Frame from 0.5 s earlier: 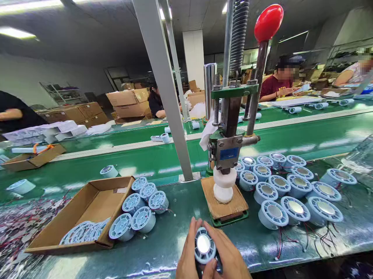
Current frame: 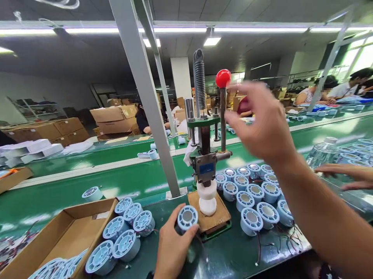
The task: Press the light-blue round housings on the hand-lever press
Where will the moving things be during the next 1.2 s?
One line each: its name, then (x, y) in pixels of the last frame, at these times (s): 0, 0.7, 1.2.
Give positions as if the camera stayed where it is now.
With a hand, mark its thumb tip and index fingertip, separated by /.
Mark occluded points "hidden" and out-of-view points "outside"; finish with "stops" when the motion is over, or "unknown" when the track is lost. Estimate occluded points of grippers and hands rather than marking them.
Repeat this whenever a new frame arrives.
press lever with red knob: (223, 109) (268, 139) (243, 119)
light-blue round housing: (187, 219) (207, 206) (208, 210)
left hand: (195, 227)/(187, 209) (214, 209)/(203, 187) (202, 220)/(200, 200)
right hand: (226, 118)/(222, 96) (277, 103)/(254, 109) (248, 99)/(241, 85)

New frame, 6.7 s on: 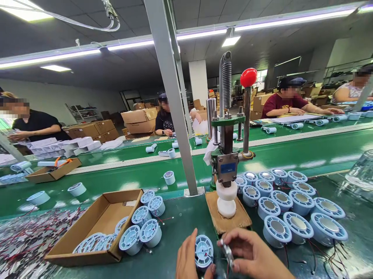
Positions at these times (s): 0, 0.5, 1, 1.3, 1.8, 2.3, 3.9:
silver disc with wires: (227, 253) (224, 264) (220, 277) (209, 245) (206, 248) hidden (208, 248)
left hand: (204, 267)/(194, 229) (198, 270)/(205, 232) (206, 264)/(209, 233) (207, 266)/(204, 227) stops
right hand: (235, 273)/(225, 248) outside outside (214, 258)/(199, 248) (212, 257)/(197, 248) (209, 251)/(198, 250) (208, 245)/(205, 247)

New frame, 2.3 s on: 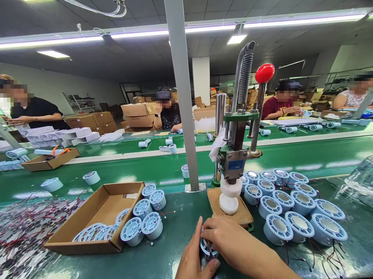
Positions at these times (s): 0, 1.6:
right hand: (211, 244)/(200, 243) (211, 239)/(208, 240)

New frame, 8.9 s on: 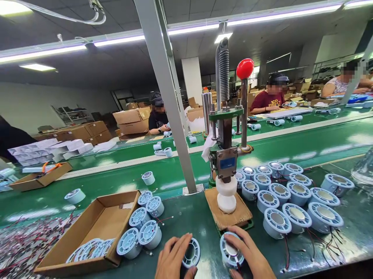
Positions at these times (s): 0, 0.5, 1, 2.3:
press lever with red knob: (245, 99) (245, 99) (245, 99) (271, 110)
light-blue round housing: (232, 250) (206, 251) (204, 234) (238, 198)
right hand: (235, 267)/(223, 239) (217, 264)/(211, 233) (234, 202)/(222, 177) (302, 75)/(282, 77)

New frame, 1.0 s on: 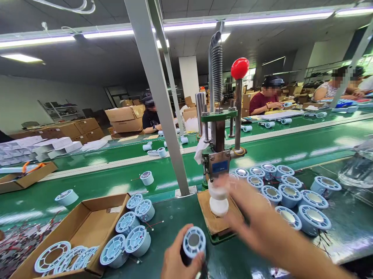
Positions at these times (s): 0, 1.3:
press lever with red knob: (239, 101) (267, 112)
light-blue round housing: (194, 243) (229, 208)
left hand: (199, 250)/(192, 227) (156, 173)/(154, 165)
right hand: (226, 209)/(214, 182) (301, 77)/(280, 77)

